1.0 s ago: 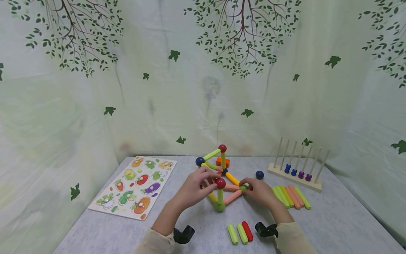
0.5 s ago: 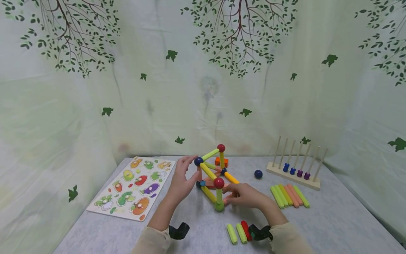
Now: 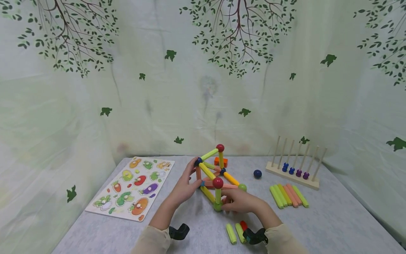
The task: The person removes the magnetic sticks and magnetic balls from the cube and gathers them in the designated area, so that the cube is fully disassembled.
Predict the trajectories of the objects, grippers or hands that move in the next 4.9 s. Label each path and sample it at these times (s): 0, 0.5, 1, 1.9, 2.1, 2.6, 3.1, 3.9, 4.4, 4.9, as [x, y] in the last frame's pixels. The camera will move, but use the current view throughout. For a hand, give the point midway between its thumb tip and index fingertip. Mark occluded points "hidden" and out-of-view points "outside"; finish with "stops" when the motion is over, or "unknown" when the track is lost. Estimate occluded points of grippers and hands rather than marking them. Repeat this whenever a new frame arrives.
red magnetic ball: [218, 183] [219, 184] [220, 186] [236, 177] [238, 174] [238, 171] [239, 172] [234, 174] stops
long lime-green magnetic stick: [218, 196] [219, 197] [220, 199] [234, 189] [235, 186] [235, 185] [235, 186] [232, 189] stops
long salmon-pink magnetic stick: [225, 186] [225, 186] [213, 189] [222, 184] [223, 184] [224, 183] [223, 183] stops
short blue magnetic stick: [203, 183] [202, 185] [201, 189] [208, 191] [210, 192] [211, 193] [211, 192] [206, 193] stops
long yellow magnetic stick: [207, 171] [208, 173] [206, 176] [218, 174] [220, 174] [220, 173] [220, 173] [216, 174] stops
left hand: [194, 167] [192, 166] [191, 165] [195, 171] [197, 173] [199, 170] [199, 171] [201, 176] stops
right hand: [212, 205] [213, 205] [209, 204] [226, 198] [228, 195] [229, 193] [228, 178] [223, 176] stops

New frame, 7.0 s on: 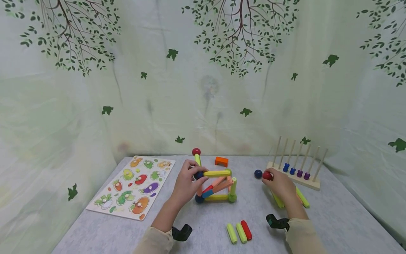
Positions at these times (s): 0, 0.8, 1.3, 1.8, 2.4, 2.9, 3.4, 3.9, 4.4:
red magnetic ball: [267, 176] [271, 174] [257, 164] stops
long lime-green magnetic stick: [233, 186] [233, 186] [234, 186] [234, 186] [233, 187] [237, 184] [241, 183] [245, 186] [254, 189]
right hand: [258, 177] [263, 174] [263, 172] [244, 171] [226, 185] [228, 185] [233, 184] [236, 188] [243, 185]

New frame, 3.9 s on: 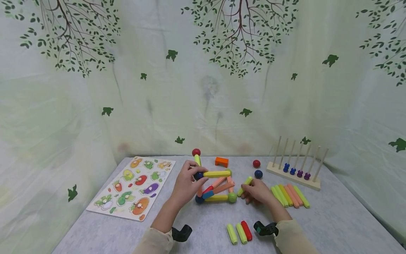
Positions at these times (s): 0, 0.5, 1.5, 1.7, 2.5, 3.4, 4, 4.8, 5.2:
long lime-green magnetic stick: [245, 186] [254, 189] [272, 198] stops
long salmon-pink magnetic stick: [223, 188] [223, 187] [223, 188] [223, 188] [223, 190] [225, 186] [223, 184] [224, 181] [235, 177]
right hand: [236, 188] [243, 185] [259, 188] [255, 183] [221, 189] [220, 186] [219, 183] [220, 179] [229, 173]

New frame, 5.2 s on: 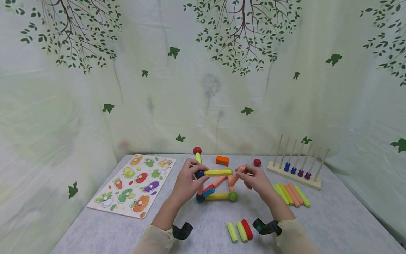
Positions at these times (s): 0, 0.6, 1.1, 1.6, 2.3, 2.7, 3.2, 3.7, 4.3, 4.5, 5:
long salmon-pink magnetic stick: [237, 176] [253, 181] [263, 191] [268, 195] stops
short blue magnetic stick: [209, 192] [209, 192] [209, 192] [209, 192] [209, 192] [209, 192] [209, 192] [209, 192] [209, 201] [209, 201] [210, 208]
right hand: [230, 172] [245, 174] [252, 181] [255, 186] [253, 184] [243, 180] [222, 183] [207, 192] [203, 203] stops

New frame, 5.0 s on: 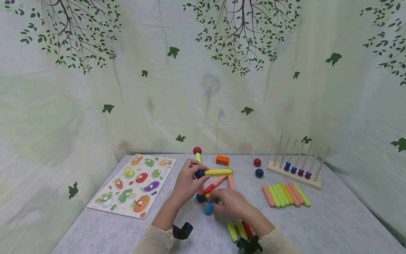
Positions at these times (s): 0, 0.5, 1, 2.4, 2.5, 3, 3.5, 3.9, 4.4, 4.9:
short blue magnetic stick: [210, 208] [228, 208] [252, 216] [243, 232] stops
long yellow magnetic stick: [218, 172] [218, 172] [219, 172] [218, 172] [218, 172] [219, 172] [218, 173] [217, 174] [237, 165] [250, 167]
short lime-green magnetic stick: [233, 232] [233, 232] [233, 232] [222, 235] stops
short lime-green magnetic stick: [242, 231] [242, 231] [242, 231] [231, 234] stops
short red magnetic stick: [247, 229] [247, 229] [247, 229] [237, 231] stops
right hand: [204, 205] [221, 200] [242, 207] [229, 221] [228, 220] [221, 175] [217, 174] [214, 176] [232, 162] [240, 161]

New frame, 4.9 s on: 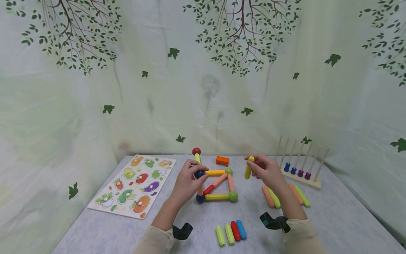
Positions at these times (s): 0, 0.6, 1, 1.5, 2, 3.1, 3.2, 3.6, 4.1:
long yellow magnetic stick: [249, 168] [256, 181] [260, 189] [263, 195] [263, 198] hidden hidden hidden hidden
right hand: [240, 161] [244, 172] [247, 179] [249, 183] [251, 184] [224, 200] [225, 200] [229, 195] [227, 189]

